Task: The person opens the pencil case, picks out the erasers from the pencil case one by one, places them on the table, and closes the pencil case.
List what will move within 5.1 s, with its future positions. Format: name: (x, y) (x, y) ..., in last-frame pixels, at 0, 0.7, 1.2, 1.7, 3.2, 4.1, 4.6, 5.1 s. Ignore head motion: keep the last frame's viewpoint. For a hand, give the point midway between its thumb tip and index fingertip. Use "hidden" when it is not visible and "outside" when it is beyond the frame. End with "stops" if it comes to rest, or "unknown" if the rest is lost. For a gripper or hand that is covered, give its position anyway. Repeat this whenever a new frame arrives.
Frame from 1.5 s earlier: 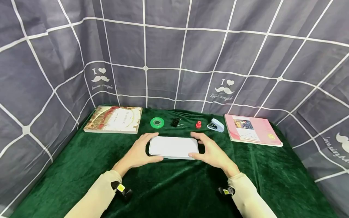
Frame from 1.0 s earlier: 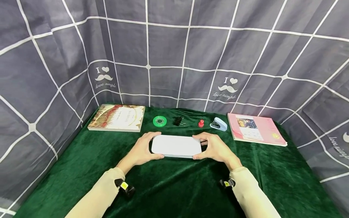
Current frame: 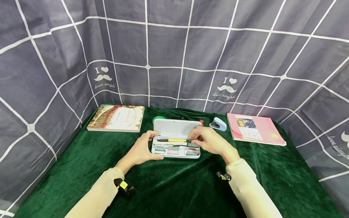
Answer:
dark gray eraser: (192, 142) (195, 138) (247, 149) hidden hidden hidden (247, 153) (247, 153)
light gray eraser: hidden (193, 144) (193, 144) (193, 144) (242, 153) (246, 160) (249, 164) (249, 164)
salmon pink eraser: (193, 150) (193, 150) (193, 150) (193, 150) (193, 150) (193, 150) (191, 149) (196, 138)
right hand: (193, 140) (204, 139) (247, 152) (235, 147) (244, 154) (210, 147) (194, 152) (201, 143)

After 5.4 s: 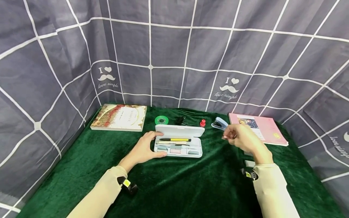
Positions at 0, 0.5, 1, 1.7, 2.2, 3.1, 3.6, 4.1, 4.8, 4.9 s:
salmon pink eraser: (225, 137) (226, 144) (226, 149) hidden hidden (227, 149) stops
rounded light blue eraser: (194, 153) (194, 153) (194, 153) (193, 152) (195, 147) (229, 161) stops
right hand: (227, 140) (227, 147) (226, 148) (195, 151) (198, 147) (229, 164) (202, 147) (176, 147) (174, 150) (174, 150)

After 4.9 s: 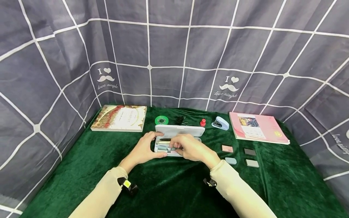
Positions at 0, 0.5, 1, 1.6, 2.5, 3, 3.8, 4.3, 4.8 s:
blue-gray rectangular eraser: (174, 148) (179, 143) (218, 144) (257, 171) (259, 182) stops
pale pink eraser: (175, 151) (175, 151) (175, 151) (175, 151) (175, 151) (175, 151) (175, 151) (188, 144) (244, 158)
right hand: (174, 150) (181, 143) (219, 144) (259, 173) (259, 169) (217, 147) (175, 153) (189, 146) (244, 160)

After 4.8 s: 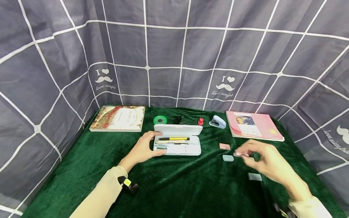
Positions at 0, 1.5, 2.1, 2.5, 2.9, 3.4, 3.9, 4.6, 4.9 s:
pale pink eraser: (240, 154) hidden (260, 193) stops
light blue eraser: (161, 146) (161, 146) (161, 146) (169, 145) (204, 147) (233, 163) (231, 172) stops
right hand: (241, 157) (204, 146) (160, 147) (169, 147) (204, 149) (233, 166) (227, 169) (166, 146) (160, 151)

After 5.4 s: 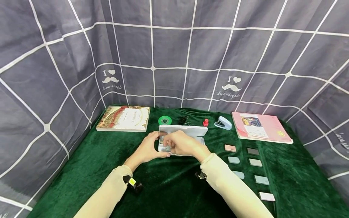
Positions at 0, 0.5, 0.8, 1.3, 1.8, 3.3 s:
pale green-gray eraser: (167, 147) (199, 145) (229, 157) (243, 188) (244, 192) hidden
right hand: (170, 149) (201, 147) (229, 159) (242, 191) (237, 177) (201, 143)

